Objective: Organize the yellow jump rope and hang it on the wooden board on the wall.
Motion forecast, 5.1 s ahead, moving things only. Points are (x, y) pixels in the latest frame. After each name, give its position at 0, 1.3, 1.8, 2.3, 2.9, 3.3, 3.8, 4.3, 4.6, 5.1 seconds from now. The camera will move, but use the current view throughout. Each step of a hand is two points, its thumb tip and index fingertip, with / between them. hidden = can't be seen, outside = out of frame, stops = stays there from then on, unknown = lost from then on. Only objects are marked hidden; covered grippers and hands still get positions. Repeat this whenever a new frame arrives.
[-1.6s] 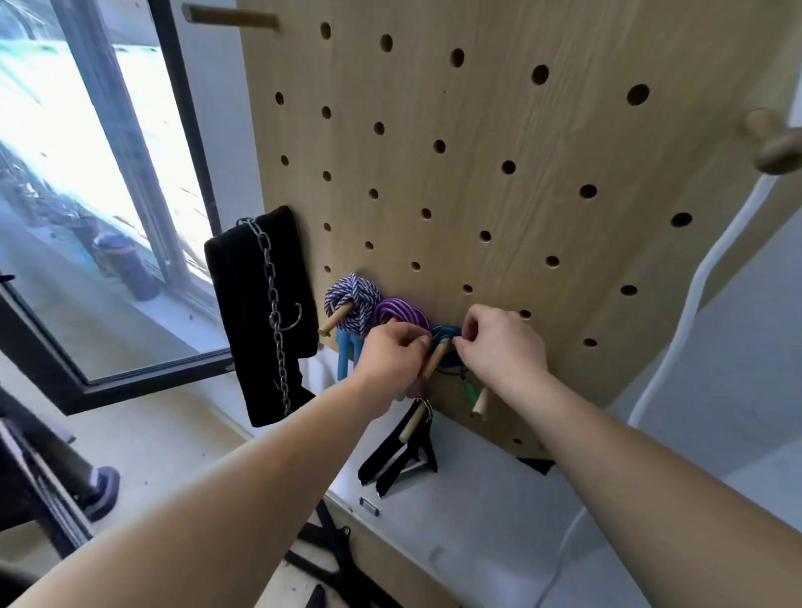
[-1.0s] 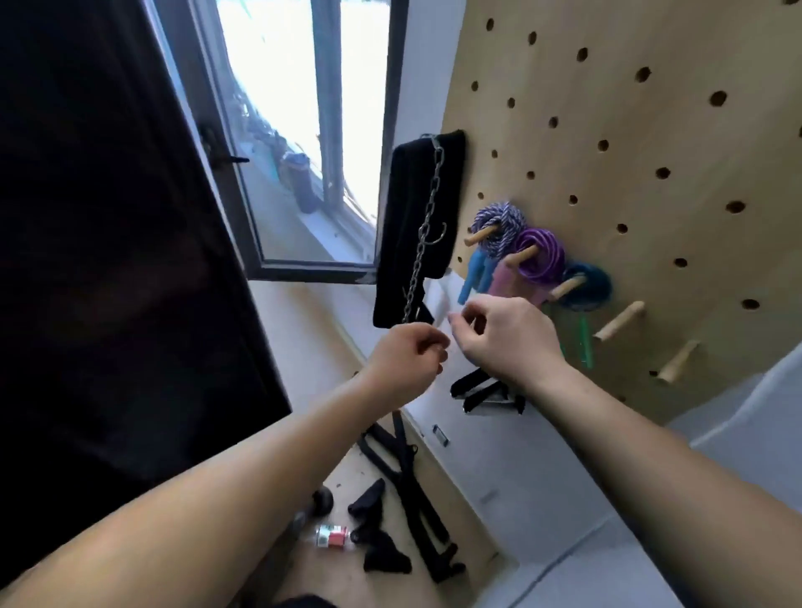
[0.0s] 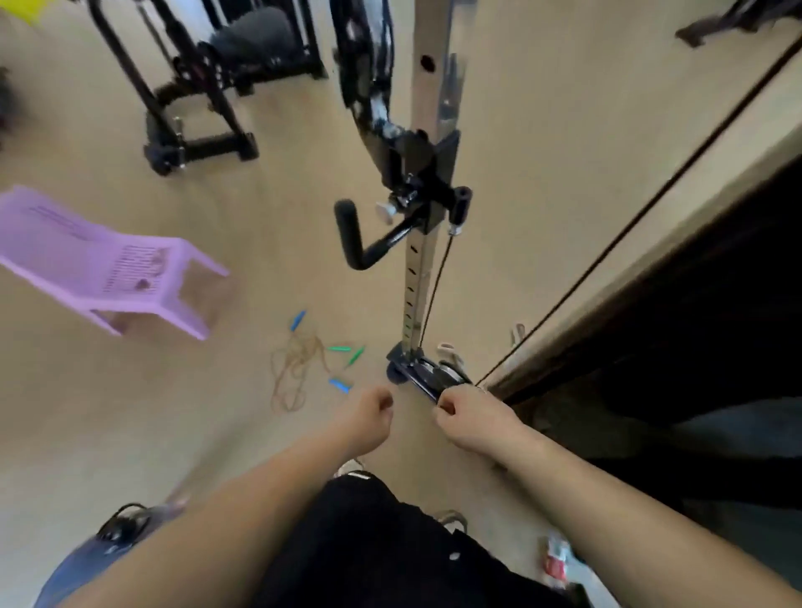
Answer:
yellow jump rope with blue handles: (305, 350) (305, 350) (305, 350) (305, 350) (305, 350) (305, 350) (303, 345) (286, 324) (276, 325) (273, 329)
left hand: (386, 410)/(389, 412) (213, 183)/(225, 182) (207, 193)/(227, 198) (208, 256)/(218, 264) (275, 305)/(277, 306) (295, 318)/(299, 318) (298, 323)/(296, 325) (291, 295)/(287, 298) (289, 284)/(282, 294) (276, 300)/(270, 305)
right hand: (437, 407)/(440, 423) (247, 175)/(261, 185) (229, 206)/(239, 222) (204, 287)/(208, 303) (281, 321)/(273, 324) (284, 329)/(281, 332) (284, 333)/(298, 339) (285, 309)/(281, 311) (275, 308)/(275, 306) (273, 304)/(274, 304)

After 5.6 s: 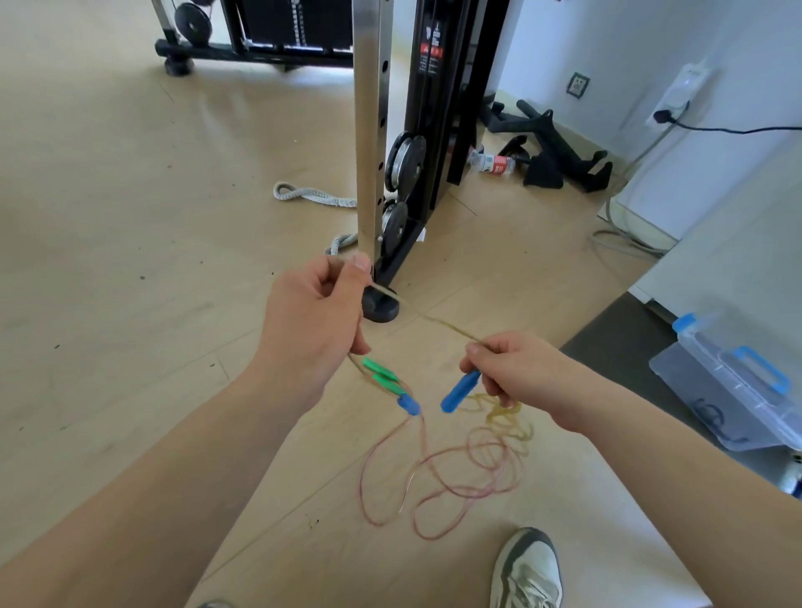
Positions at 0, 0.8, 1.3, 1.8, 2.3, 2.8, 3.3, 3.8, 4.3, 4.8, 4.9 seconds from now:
yellow jump rope with blue handles: (496, 407) (456, 411) (433, 340) (417, 408) (445, 406) (441, 401) (441, 395) (493, 397) (446, 405) (447, 369) (472, 414)
left hand: (358, 262)/(368, 291) (415, 347)/(413, 276) (363, 300)/(375, 306) (419, 308)/(434, 319) (377, 366)/(364, 354) (383, 285)/(398, 302) (432, 362)/(447, 315) (327, 281)/(340, 287) (422, 347)/(435, 363) (412, 362)/(414, 294) (432, 381)/(448, 354)
right hand: (472, 347)/(465, 375) (439, 359)/(427, 337) (538, 333)/(519, 303) (432, 376)/(420, 380) (462, 343)/(458, 369) (445, 331)/(448, 350) (423, 335)/(430, 368) (460, 347)/(465, 378) (439, 359)/(450, 366) (446, 365)/(451, 401) (432, 366)/(437, 396)

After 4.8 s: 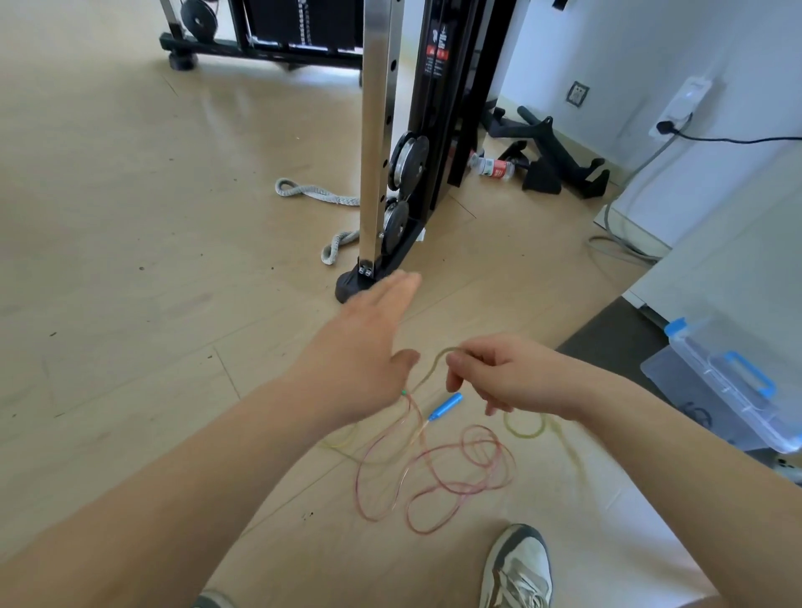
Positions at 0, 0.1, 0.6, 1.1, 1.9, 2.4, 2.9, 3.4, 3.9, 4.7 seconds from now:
yellow jump rope with blue handles: (445, 364) (468, 407) (446, 341) (444, 378) (433, 358) (427, 358) (413, 369) (412, 338) (473, 383) (474, 375)
left hand: (415, 350)/(418, 284) (433, 368)/(450, 343) (334, 245)/(349, 255) (425, 367)/(444, 314) (381, 364)/(384, 313) (391, 366)/(365, 384) (402, 356)/(400, 291) (378, 283)/(391, 296) (469, 398)/(452, 412) (465, 400)/(443, 417)
right hand: (448, 354)/(451, 389) (434, 354)/(438, 383) (463, 356)/(479, 394) (451, 320)/(457, 362) (461, 311)/(484, 354) (525, 303)/(539, 344) (458, 312)/(495, 356) (464, 334)/(466, 363) (471, 312)/(460, 319) (465, 314)/(453, 327)

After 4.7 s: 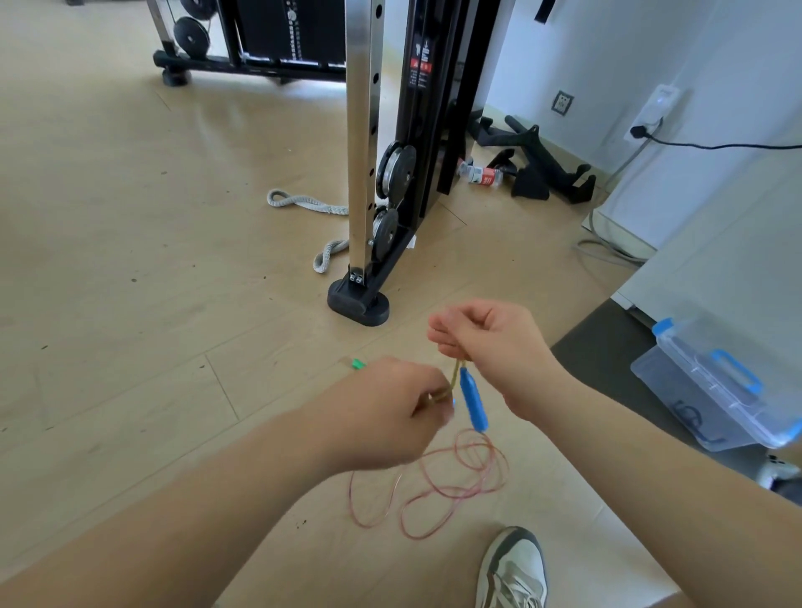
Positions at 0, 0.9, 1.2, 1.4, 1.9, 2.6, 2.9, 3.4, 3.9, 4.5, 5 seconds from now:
yellow jump rope with blue handles: (456, 374) (442, 345) (446, 341) (440, 338) (439, 354) (465, 349) (435, 365) (461, 327) (444, 351) (431, 355) (455, 336)
left hand: (446, 398)/(426, 416) (450, 363)/(436, 376) (396, 310)/(391, 331) (422, 380)/(422, 396) (414, 319)/(388, 334) (441, 379)/(430, 392) (415, 337)/(375, 335) (438, 394)/(433, 412) (400, 332)/(401, 344) (416, 323)/(407, 332) (442, 414)/(436, 432)
right hand: (446, 315)/(436, 328) (446, 320)/(453, 348) (433, 313)/(414, 339) (442, 306)/(419, 314) (429, 326)/(416, 364) (461, 325)/(445, 342) (433, 353)/(425, 379) (467, 301)/(451, 305) (435, 327)/(426, 351) (429, 320)/(418, 362) (455, 307)/(437, 324)

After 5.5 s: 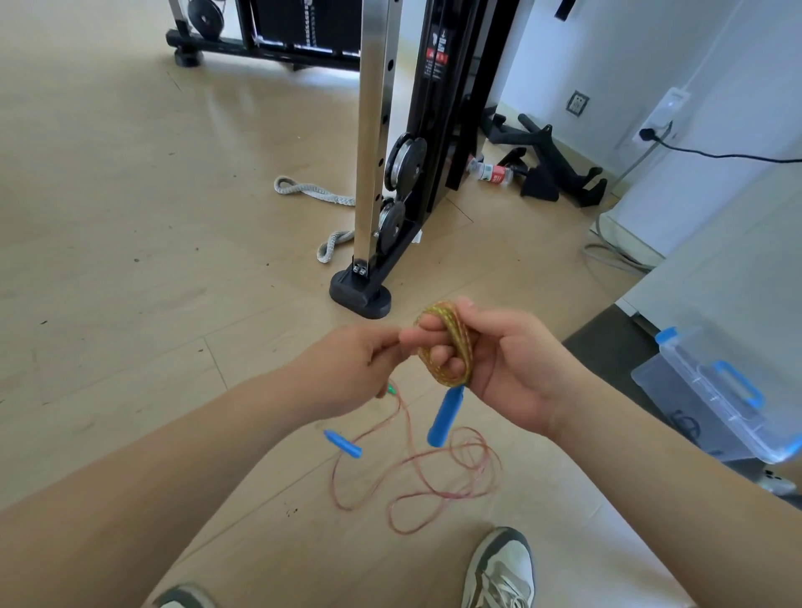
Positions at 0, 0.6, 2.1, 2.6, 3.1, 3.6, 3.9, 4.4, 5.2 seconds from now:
yellow jump rope with blue handles: (446, 345) (447, 355) (473, 345) (437, 361) (440, 363) (448, 379) (453, 368) (451, 364) (426, 364)
left hand: (411, 340)/(416, 362) (419, 328)/(427, 333) (449, 432)/(430, 441) (396, 288)/(393, 299) (369, 399)/(395, 328) (421, 356)/(440, 342) (422, 340)/(451, 323) (420, 389)/(426, 395) (402, 326)/(392, 327)
right hand: (454, 309)/(420, 332) (441, 339)/(421, 349) (462, 338)/(461, 338) (428, 345)/(411, 357) (436, 347)/(429, 373) (424, 379)/(416, 377) (437, 358)/(421, 359) (438, 334)/(430, 347) (418, 326)/(401, 360)

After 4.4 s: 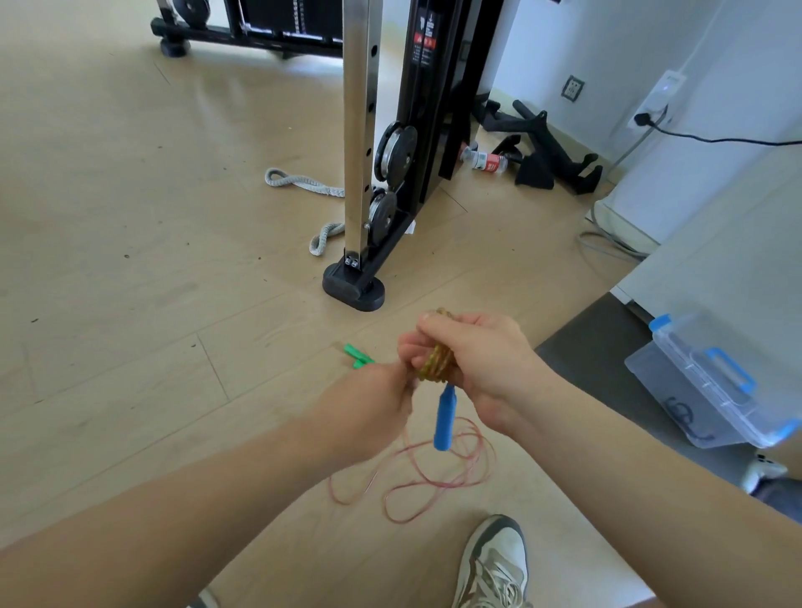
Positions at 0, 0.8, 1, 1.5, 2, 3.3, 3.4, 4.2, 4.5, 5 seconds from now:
yellow jump rope with blue handles: (437, 356) (411, 356) (411, 337) (429, 347) (415, 371) (390, 361) (392, 360) (415, 356) (392, 373) (390, 357)
left hand: (407, 382)/(414, 387) (386, 318)/(375, 319) (378, 345)/(390, 356) (408, 352)/(417, 359) (383, 331)/(404, 330) (378, 362)/(375, 345) (373, 355)/(378, 341) (363, 352)/(373, 341) (360, 295)/(373, 289) (363, 318)/(374, 311)
right hand: (423, 326)/(415, 339) (403, 318)/(386, 352) (415, 305)/(383, 327) (430, 324)/(422, 359) (394, 371)/(397, 383) (369, 366)/(385, 353) (379, 364)/(387, 350) (416, 328)/(410, 342) (390, 342)/(386, 360) (393, 328)/(395, 355)

